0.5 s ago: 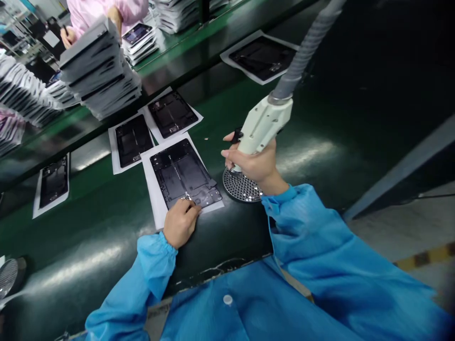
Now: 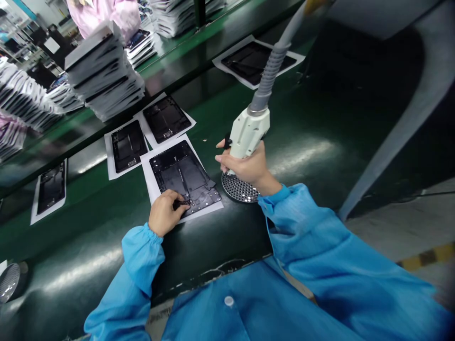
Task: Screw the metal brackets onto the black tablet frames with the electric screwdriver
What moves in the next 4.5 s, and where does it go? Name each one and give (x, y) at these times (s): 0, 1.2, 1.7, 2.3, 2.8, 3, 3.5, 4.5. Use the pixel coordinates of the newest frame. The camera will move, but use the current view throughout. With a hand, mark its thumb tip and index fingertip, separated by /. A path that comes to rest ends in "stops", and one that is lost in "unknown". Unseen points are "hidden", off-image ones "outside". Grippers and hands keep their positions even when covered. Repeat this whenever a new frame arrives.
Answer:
white electric screwdriver: (247, 134) (207, 173) (207, 191) (259, 126) (251, 129) (262, 125) (203, 167) (241, 144)
black tablet frame on white sheet: (182, 179) (175, 176) (178, 176) (181, 179) (183, 177) (182, 178) (175, 173) (184, 181)
left hand: (186, 204)/(183, 203) (196, 215)/(199, 209) (196, 216)/(200, 212) (195, 213)/(194, 203) (192, 214)/(193, 202) (193, 213)/(193, 202) (199, 208)/(199, 198) (171, 208)/(158, 211)
right hand: (214, 157)/(219, 150) (178, 197)/(180, 185) (179, 207)/(186, 205) (215, 152)/(222, 143) (217, 152)/(221, 146) (216, 153)/(221, 144) (177, 192)/(181, 187) (200, 175)/(202, 164)

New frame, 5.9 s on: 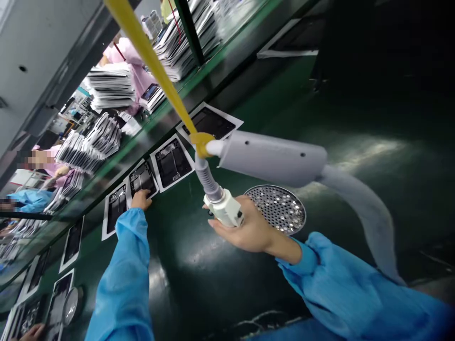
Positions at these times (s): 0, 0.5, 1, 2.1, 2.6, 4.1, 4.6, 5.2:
white electric screwdriver: (225, 208) (250, 175) (269, 157) (246, 164) (251, 162) (229, 207) (239, 193) (275, 153)
black tablet frame on white sheet: (142, 180) (150, 192) (201, 212) (204, 203) (201, 206) (195, 209) (197, 209) (203, 205)
left hand: (150, 199)/(152, 192) (149, 214)/(152, 205) (226, 249)/(226, 243) (215, 236)/(210, 233) (210, 226)/(208, 226) (226, 243)/(231, 236) (223, 243)/(226, 235) (221, 241)/(220, 230)
right hand: (212, 221)/(222, 222) (225, 199)/(228, 194) (235, 182)/(236, 174) (230, 182)/(236, 179) (227, 184)/(236, 181) (204, 230)/(203, 219) (211, 218)/(210, 207) (236, 180)/(239, 171)

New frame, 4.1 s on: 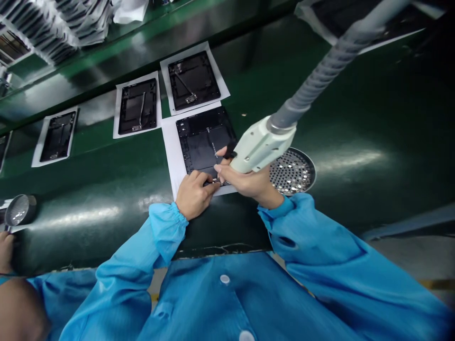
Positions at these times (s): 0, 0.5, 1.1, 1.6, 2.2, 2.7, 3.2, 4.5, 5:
white electric screwdriver: (260, 147) (295, 128) (369, 91) (361, 96) (262, 127) (250, 147) (315, 113) (255, 149) (239, 134)
black tablet frame on white sheet: (207, 144) (211, 144) (216, 143) (217, 143) (208, 142) (200, 146) (207, 154) (66, 126) (66, 126)
black tablet frame on white sheet: (138, 106) (138, 106) (138, 106) (138, 106) (138, 106) (138, 106) (138, 106) (141, 88) (144, 93)
left hand: (217, 188)/(220, 185) (215, 187)/(217, 182) (211, 186)/(212, 177) (210, 187)/(210, 178) (213, 186)/(213, 176) (214, 189)/(209, 181) (203, 184)/(189, 184) (144, 126)/(149, 120) (143, 122)/(147, 109)
right hand: (213, 167)/(216, 156) (232, 154)/(238, 141) (279, 121)/(291, 109) (273, 124)/(286, 115) (211, 156)/(217, 144) (205, 168)/(207, 158) (228, 151)/(237, 137) (226, 160)/(231, 161) (222, 151)/(225, 145)

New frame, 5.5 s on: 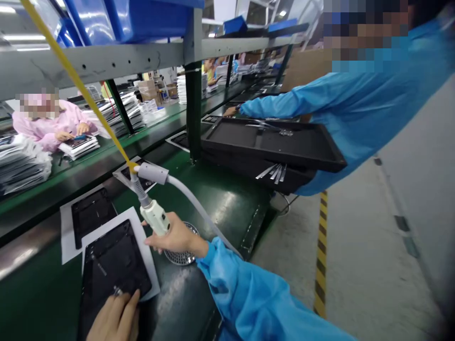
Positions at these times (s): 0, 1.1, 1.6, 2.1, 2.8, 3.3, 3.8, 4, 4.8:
white electric screwdriver: (156, 218) (181, 204) (179, 206) (184, 205) (181, 211) (153, 240) (146, 261) (141, 261) (172, 198)
right hand: (143, 246)/(149, 232) (163, 225)/(164, 217) (163, 227)/(164, 220) (163, 230)/(169, 227) (161, 234)/(163, 229) (126, 280)/(129, 265) (118, 302)/(129, 295) (118, 297)/(120, 283) (157, 218)/(158, 214)

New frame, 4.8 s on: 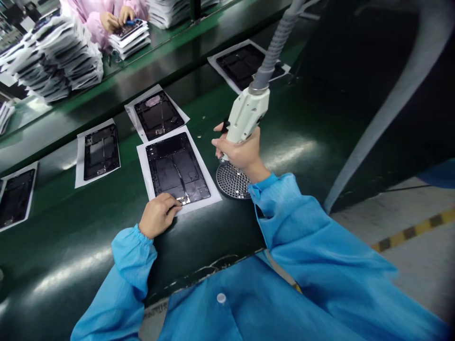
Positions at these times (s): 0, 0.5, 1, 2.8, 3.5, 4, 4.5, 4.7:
white electric screwdriver: (246, 116) (268, 107) (191, 159) (204, 170) (246, 131) (290, 118) (281, 121) (279, 121)
black tablet frame on white sheet: (177, 171) (180, 168) (173, 167) (59, 174) stops
black tablet frame on white sheet: (101, 152) (101, 152) (101, 152) hidden (138, 139) (173, 177) (173, 172) (174, 172)
left hand: (180, 206)/(181, 208) (185, 201)/(182, 202) (188, 207)/(179, 192) unknown
right hand: (213, 140)/(217, 134) (207, 145)/(212, 134) (167, 184)/(168, 176) (197, 180)/(205, 181) (219, 154)/(219, 144) (236, 143)/(244, 133) (234, 145)/(240, 136) (234, 145)/(239, 137)

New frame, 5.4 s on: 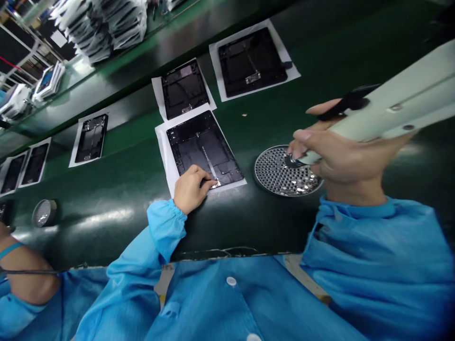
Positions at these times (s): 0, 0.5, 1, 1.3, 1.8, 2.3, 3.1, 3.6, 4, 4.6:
white electric screwdriver: (398, 104) (304, 116) (238, 150) (227, 165) (370, 71) (334, 83) (363, 77) (228, 148) (227, 155) (279, 127)
black tablet frame on white sheet: (203, 152) (197, 154) (192, 153) (193, 149) (202, 150) (205, 150) (200, 151) (191, 157) (189, 158) (193, 154)
left hand: (213, 181)/(210, 181) (213, 190)/(215, 186) (211, 191)/(215, 188) (209, 192)/(212, 189) (206, 190)/(210, 186) (205, 190)/(209, 185) (209, 190)/(203, 177) (165, 179)/(166, 178) (175, 178)/(169, 182) (224, 185)/(224, 185)
right hand: (289, 128)/(323, 143) (221, 156)/(230, 147) (198, 172)/(202, 164) (195, 176)/(199, 171) (269, 115)/(283, 102) (263, 117)/(274, 111) (245, 130)/(256, 117) (193, 172)/(195, 161) (191, 177)/(194, 166) (210, 162)/(215, 143)

